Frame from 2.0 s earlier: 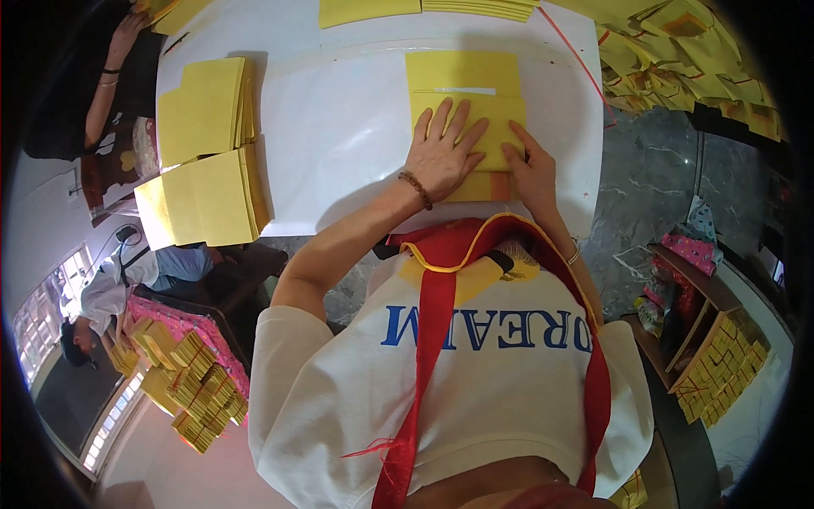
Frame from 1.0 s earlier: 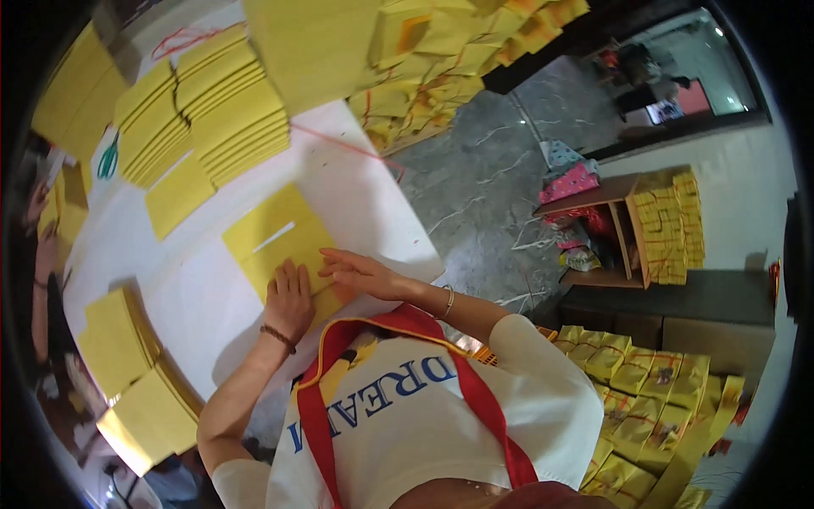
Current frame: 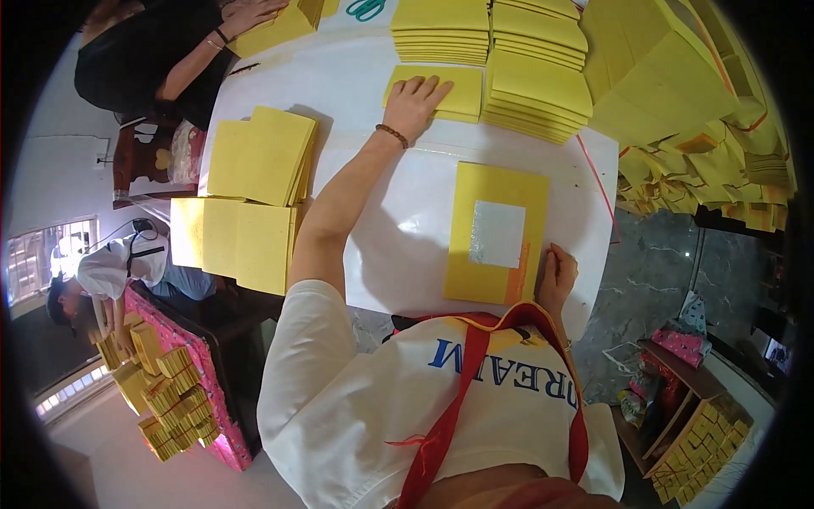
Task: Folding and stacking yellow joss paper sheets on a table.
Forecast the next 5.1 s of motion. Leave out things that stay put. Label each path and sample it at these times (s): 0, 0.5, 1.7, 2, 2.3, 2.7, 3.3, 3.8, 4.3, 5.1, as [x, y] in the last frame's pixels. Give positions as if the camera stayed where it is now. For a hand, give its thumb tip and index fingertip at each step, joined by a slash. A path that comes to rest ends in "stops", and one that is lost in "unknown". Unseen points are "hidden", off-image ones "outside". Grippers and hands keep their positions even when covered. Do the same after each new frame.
yellow joss paper bundle: [435, 93] [437, 90] [442, 134] stops
left hand: [429, 106]/[447, 82] [434, 117]/[451, 89] [474, 294]/[486, 277] [480, 272]/[479, 266] [478, 259]/[474, 258] [461, 281]/[480, 239] [451, 245]/[446, 244] [459, 221]/[449, 220] [503, 247]/[507, 218] [478, 259]/[498, 235]
right hand: [551, 257]/[553, 246] [550, 259]/[554, 248] [537, 250]/[531, 245] [544, 248]/[532, 245] [547, 252]/[531, 248] [531, 265]/[529, 251] [526, 267]/[528, 254] [528, 254]/[535, 236] [527, 252]/[536, 234] [488, 279]/[502, 245]

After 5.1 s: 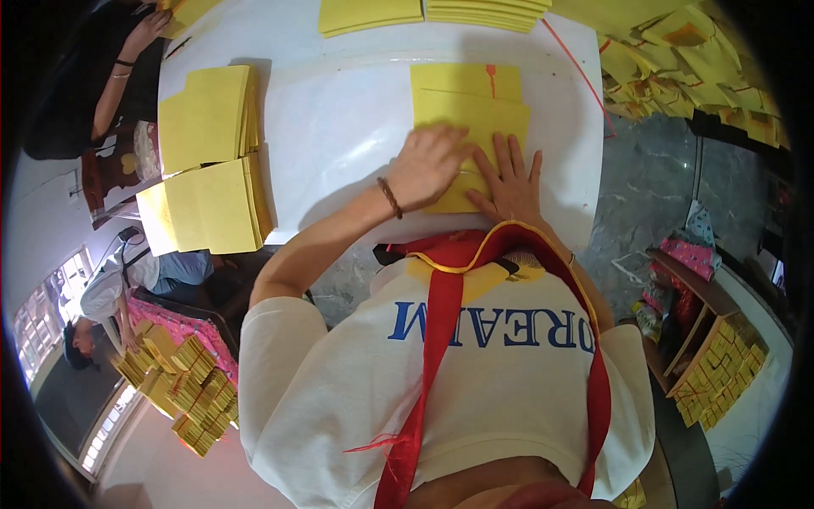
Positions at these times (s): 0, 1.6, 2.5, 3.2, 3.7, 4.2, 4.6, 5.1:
yellow joss paper bundle: [472, 132] outside [352, 35] stops
left hand: [453, 166]/[470, 137] [369, 25]/outside [457, 195]/[458, 187] [450, 170]/[449, 174] [449, 173]/[447, 177] [447, 172]/[446, 177] [450, 202]/[479, 186] [459, 202]/[473, 189]
right hand: [470, 189]/[478, 149] [521, 160]/[522, 144] [517, 161]/[510, 153] [526, 160]/[512, 151] [511, 180]/[508, 153] [513, 179]/[507, 151] [517, 165]/[509, 147] [518, 163]/[511, 148]

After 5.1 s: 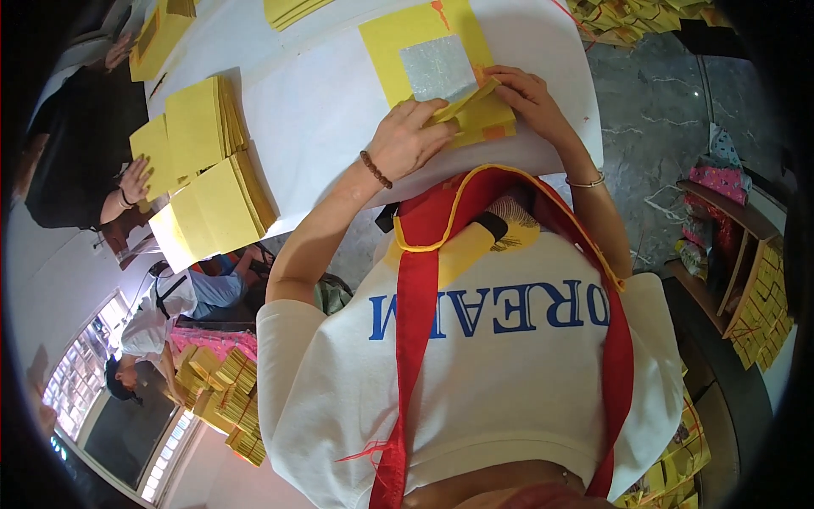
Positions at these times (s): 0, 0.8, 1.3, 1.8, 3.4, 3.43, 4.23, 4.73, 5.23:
yellow joss paper bundle: [438, 70] [438, 74] [450, 89] [443, 83] [441, 84] [442, 83] [445, 84] [440, 83] outside
left hand: [445, 142]/[454, 123] [392, 111]/[409, 92] [407, 121]/[404, 115] [406, 111]/[398, 99] [470, 108]/[464, 68] [467, 107]/[462, 67] unknown
right hand: [499, 89]/[487, 77] [505, 99]/[493, 82] [493, 113]/[485, 97] [488, 98]/[485, 77] [479, 99]/[483, 69] [469, 107]/[470, 75] [448, 121]/[446, 84] [463, 90]/[458, 58] [509, 52]/[509, 32]

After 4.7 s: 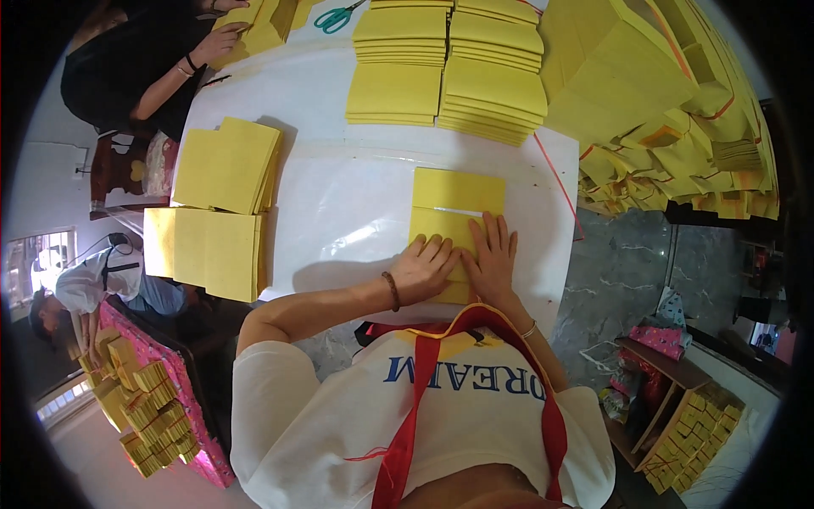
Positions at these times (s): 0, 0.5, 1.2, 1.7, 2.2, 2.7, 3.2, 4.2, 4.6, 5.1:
yellow joss paper bundle: [455, 244] [388, 97] [404, 87] [398, 98] [371, 134] stops
left hand: [447, 282]/[460, 250] [360, 127]/[377, 103] [378, 125]/[397, 94] [368, 128]/[390, 90] [414, 261]/[421, 241] [429, 292]/[433, 284] [431, 274]/[431, 271] [431, 279]/[432, 273] [428, 278]/[431, 274] [433, 295]/[456, 284]
right hand: [468, 251]/[476, 223] [517, 233]/[523, 214] [508, 235]/[506, 224] [475, 240]/[492, 219] [505, 259]/[511, 243] [494, 259]/[491, 250] [497, 253]/[495, 245] [495, 274]/[488, 258] [492, 273]/[486, 258] [491, 268]/[487, 256]

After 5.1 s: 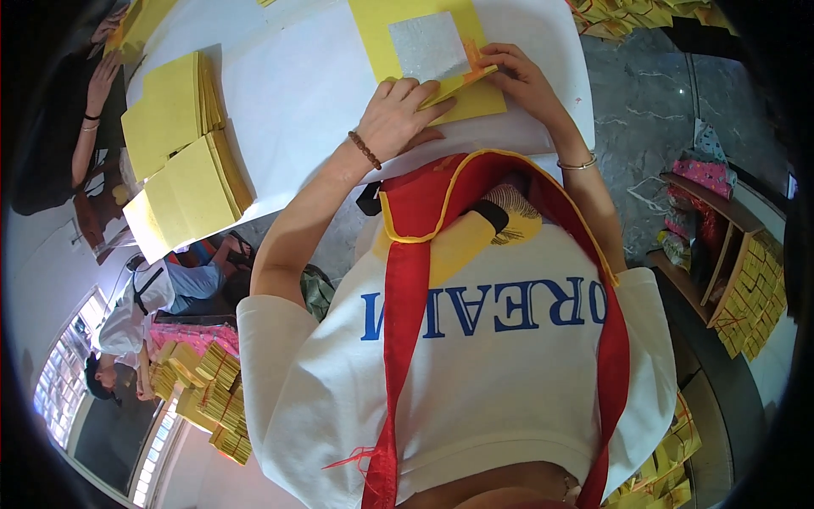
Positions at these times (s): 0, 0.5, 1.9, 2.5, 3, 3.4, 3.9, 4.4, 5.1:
yellow joss paper bundle: [427, 47] [428, 45] [436, 61] [434, 58] [434, 56] [429, 56] [428, 53] [429, 65] outside
left hand: [431, 126]/[452, 102] [426, 114]/[440, 96] [392, 81]/[385, 89] [392, 71]/[378, 69] [438, 69]/[430, 39] [451, 89]/[444, 50] [427, 99]/[418, 57] [441, 98]/[447, 62] outside
right hand: [489, 76]/[478, 64] [492, 75]/[482, 60] [480, 77]/[482, 56] [476, 69]/[483, 43] [475, 69]/[482, 44] [448, 89]/[453, 44] [432, 87]/[437, 47] [489, 44]/[472, 31] [532, 51]/[526, 41]

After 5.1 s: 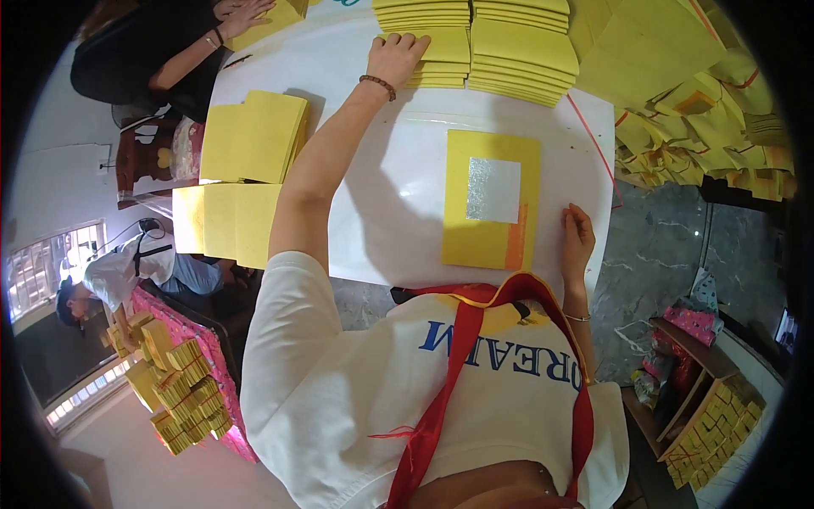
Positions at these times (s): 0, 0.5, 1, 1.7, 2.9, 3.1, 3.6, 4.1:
yellow joss paper bundle: [424, 46] [424, 50] [423, 72] hidden hidden hidden hidden hidden
left hand: [412, 59]/[426, 39] [419, 78]/[428, 45] [455, 159]/[469, 138] [479, 245]/[477, 239] [442, 218]/[467, 206] [442, 213]/[463, 204] [455, 196]/[453, 190] [457, 182]/[447, 177]
right hand: [570, 216]/[569, 205] [567, 213]/[567, 203] [537, 223]/[538, 209] [530, 223]/[531, 209] [537, 233]/[530, 219] [541, 231]/[533, 218] [524, 215]/[529, 198] [523, 206]/[531, 185]

